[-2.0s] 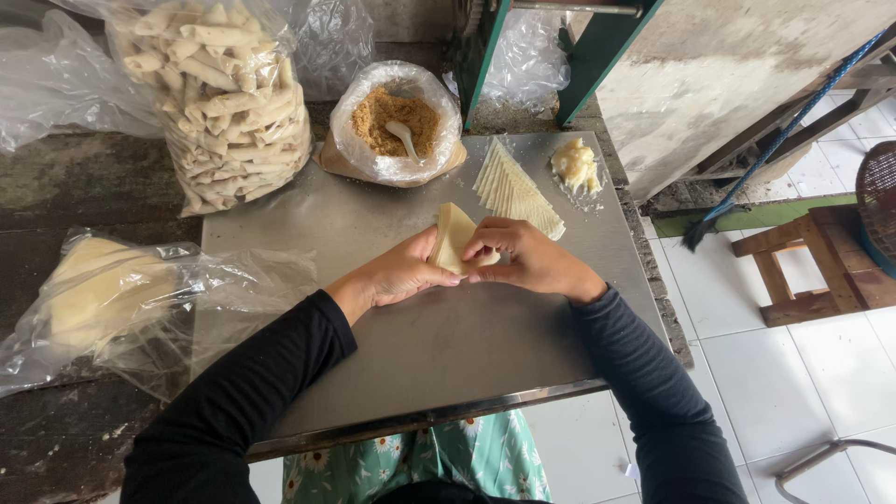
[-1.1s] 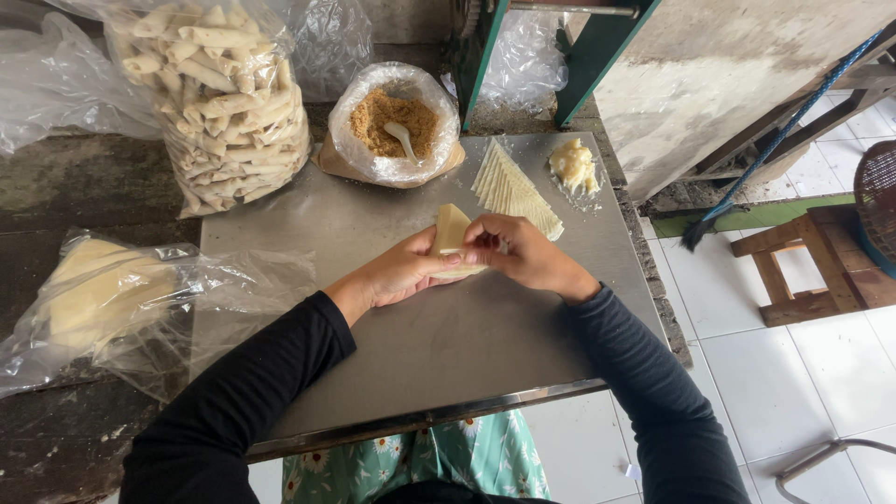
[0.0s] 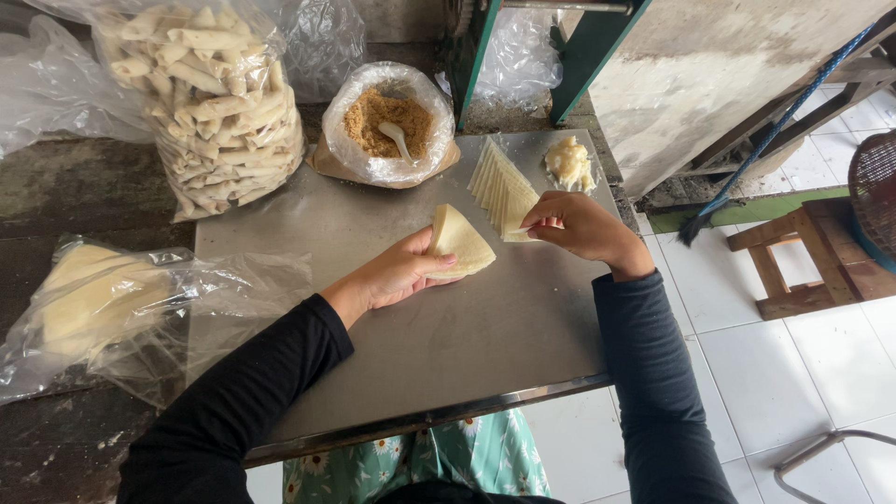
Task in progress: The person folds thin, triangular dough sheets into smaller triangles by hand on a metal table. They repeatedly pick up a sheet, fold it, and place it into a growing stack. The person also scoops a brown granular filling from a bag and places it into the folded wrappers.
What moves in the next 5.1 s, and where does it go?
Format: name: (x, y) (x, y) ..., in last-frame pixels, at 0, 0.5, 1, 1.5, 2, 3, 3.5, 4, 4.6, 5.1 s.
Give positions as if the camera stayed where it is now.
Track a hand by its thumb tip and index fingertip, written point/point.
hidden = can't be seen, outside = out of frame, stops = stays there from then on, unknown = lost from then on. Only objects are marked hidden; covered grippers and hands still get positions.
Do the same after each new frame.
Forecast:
left hand: (453, 258)/(467, 237) (450, 241)/(467, 232) (436, 220)/(466, 235) (437, 222)/(465, 231) (443, 227)/(467, 230) (431, 216)/(470, 234) (433, 217)/(467, 231) (458, 264)/(466, 232) (467, 269)/(468, 235) (461, 261)/(463, 240)
right hand: (530, 234)/(524, 227) (500, 260)/(496, 235) (465, 271)/(458, 260) (468, 271)/(458, 259) (471, 263)/(461, 255) (469, 271)/(461, 259) (479, 265)/(462, 256) (474, 240)/(465, 230) (467, 243)/(462, 235) (490, 231)/(471, 230)

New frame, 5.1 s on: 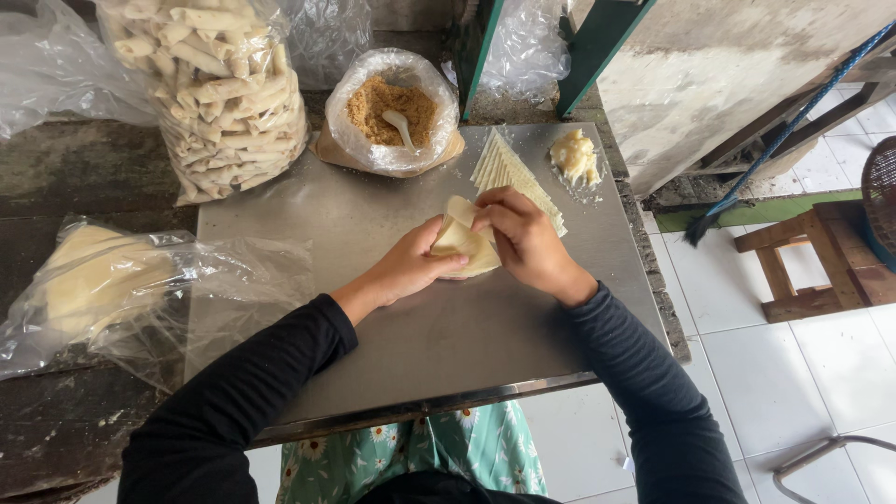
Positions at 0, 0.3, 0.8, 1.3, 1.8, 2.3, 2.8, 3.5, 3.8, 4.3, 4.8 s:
thin triangular dough sheet: (463, 214) (462, 220) (546, 186) (528, 219) (523, 226) (523, 232) hidden hidden hidden hidden hidden
thin triangular dough sheet: hidden hidden hidden hidden hidden hidden (464, 225) (526, 228) (523, 231) (523, 235) hidden
left hand: (466, 257)/(470, 236) (466, 248)/(471, 233) (464, 245)/(473, 233) (464, 245)/(473, 233) (465, 245)/(474, 231) (464, 245)/(472, 233) (469, 247)/(474, 237) (465, 250)/(472, 234) (466, 248)/(472, 231) (467, 249)/(474, 230) (441, 212)/(476, 236)
right hand: (497, 228)/(478, 226) (464, 245)/(473, 235) (548, 177)/(547, 173) (533, 232)/(532, 224) (529, 238)/(529, 229) (522, 260)/(525, 233) (478, 242)/(477, 235) (537, 236)/(538, 230) (537, 243)/(539, 238) (533, 258)/(534, 244) (472, 276)/(469, 260)

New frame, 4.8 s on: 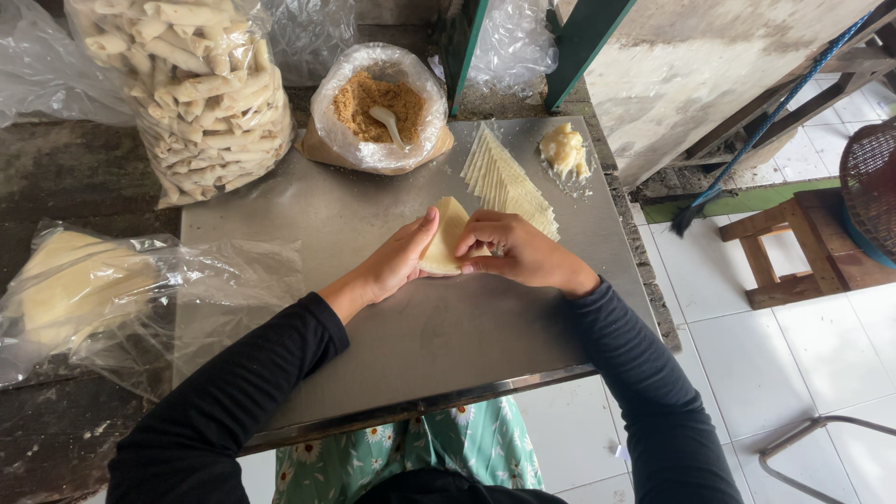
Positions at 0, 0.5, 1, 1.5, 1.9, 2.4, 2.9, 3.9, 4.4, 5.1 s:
thin triangular dough sheet: hidden (451, 226) (483, 212) (524, 221) (515, 230) hidden hidden hidden hidden hidden
thin triangular dough sheet: hidden hidden hidden hidden hidden hidden (455, 227) (487, 226) (528, 226) (518, 237)
left hand: (430, 208)/(466, 231) (450, 251)/(464, 230) (450, 251)/(463, 223) (452, 252)/(464, 224) (451, 251)/(463, 223) (453, 241)/(466, 226) (453, 259)/(465, 229) (459, 249)/(464, 235) stops
right hand: (464, 272)/(459, 256) (468, 256)/(463, 251) (497, 209)/(491, 206) (534, 229)/(528, 223) (535, 246)/(525, 242) (484, 269)/(480, 245) (468, 251)/(462, 247) (492, 223)/(485, 216) (542, 219)/(535, 214) (534, 256)/(529, 251)

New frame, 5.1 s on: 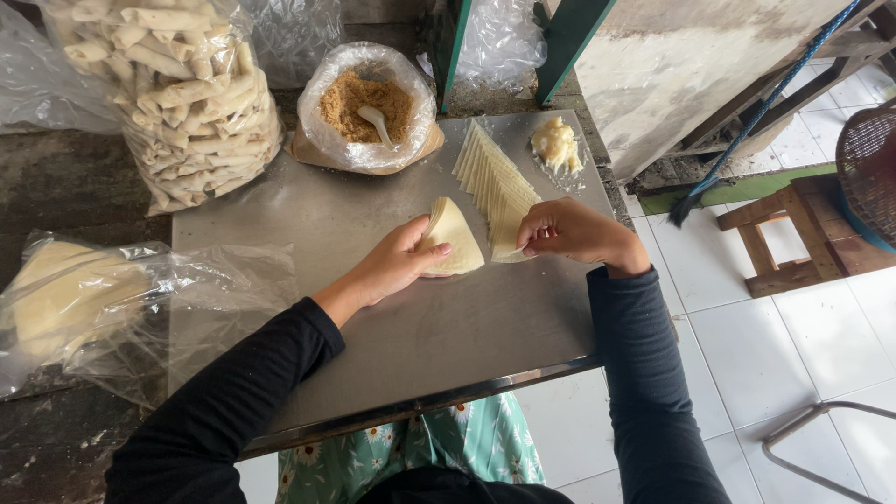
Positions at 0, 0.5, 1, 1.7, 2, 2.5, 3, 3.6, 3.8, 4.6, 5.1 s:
stack of triangular dough sheets: (451, 239) (448, 238) (443, 239) (439, 237) (446, 236) (444, 229) (444, 230) (443, 229) (432, 228) (446, 232) (446, 231)
thin triangular dough sheet: hidden hidden (446, 223) (440, 220) (475, 214) (518, 234) (513, 240) hidden hidden hidden hidden
thin triangular dough sheet: hidden hidden hidden hidden hidden hidden hidden hidden hidden (544, 191) (514, 244)
left hand: (449, 247)/(453, 239) (435, 221)/(458, 229) (445, 236)/(457, 231) (442, 246)/(453, 226) (436, 253)/(451, 219) (433, 247)/(451, 215) (433, 249)/(448, 216) (428, 259)/(452, 225) (434, 255)/(451, 227) (435, 237)/(454, 220) (435, 237)/(452, 224)
right hand: (526, 252)/(521, 246) (478, 273)/(477, 242) (459, 254)/(453, 245) (446, 253)/(447, 242) (482, 207)/(481, 205) (538, 226)/(529, 221) (525, 259)/(517, 253) (457, 276)/(455, 251) (441, 266)/(435, 249) (555, 201)/(552, 194) (531, 260)/(522, 253)

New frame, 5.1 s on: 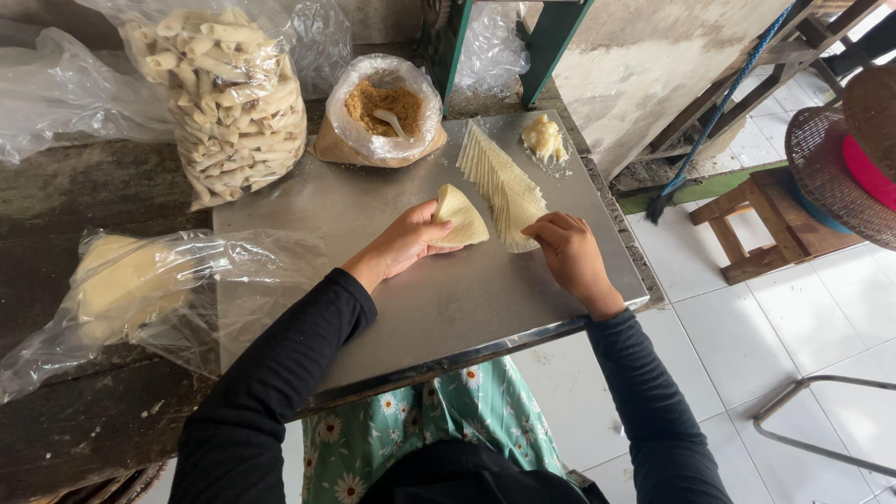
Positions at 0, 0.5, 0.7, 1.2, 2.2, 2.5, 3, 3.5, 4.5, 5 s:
thin triangular dough sheet: hidden hidden hidden hidden hidden (458, 212) (459, 212) (567, 195) (526, 230) hidden
left hand: (450, 223)/(462, 213) (450, 223)/(463, 212) (449, 223)/(463, 210) (442, 202)/(464, 212) (457, 218)/(470, 216) (464, 242)/(469, 221) (447, 239)/(467, 217) stops
right hand: (536, 236)/(527, 231) (529, 243)/(521, 237) (530, 242)/(520, 237) (475, 253)/(478, 229) (469, 240)/(468, 237) (471, 233)/(471, 229) (471, 235)/(469, 226) (585, 177)/(578, 167) (535, 253)/(527, 250) (474, 260)/(480, 237)

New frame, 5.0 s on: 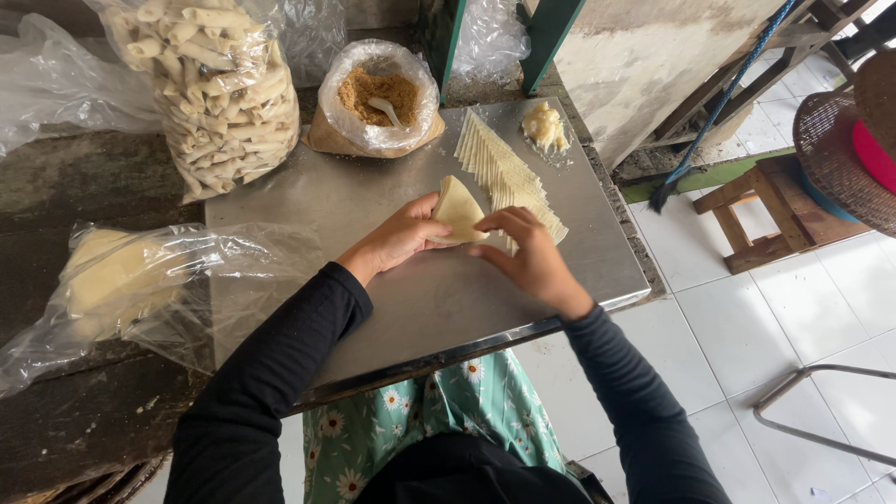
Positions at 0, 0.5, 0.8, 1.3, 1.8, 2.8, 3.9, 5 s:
thin triangular dough sheet: hidden (455, 199) (454, 198) (498, 201) (530, 228) (533, 230) (549, 237) (549, 237)
left hand: (449, 227)/(465, 209) (449, 218)/(464, 205) (446, 202)/(464, 208) (455, 219)/(466, 203) (453, 218)/(463, 201) (454, 218)/(463, 206) (432, 185)/(466, 205) (453, 239)/(467, 193)
right hand: (475, 253)/(481, 230) (453, 236)/(457, 224) (454, 226)/(455, 220) (513, 196)/(506, 192) (551, 224)/(537, 220) (549, 248)/(535, 239) (451, 238)/(450, 226) (463, 227)/(464, 224)

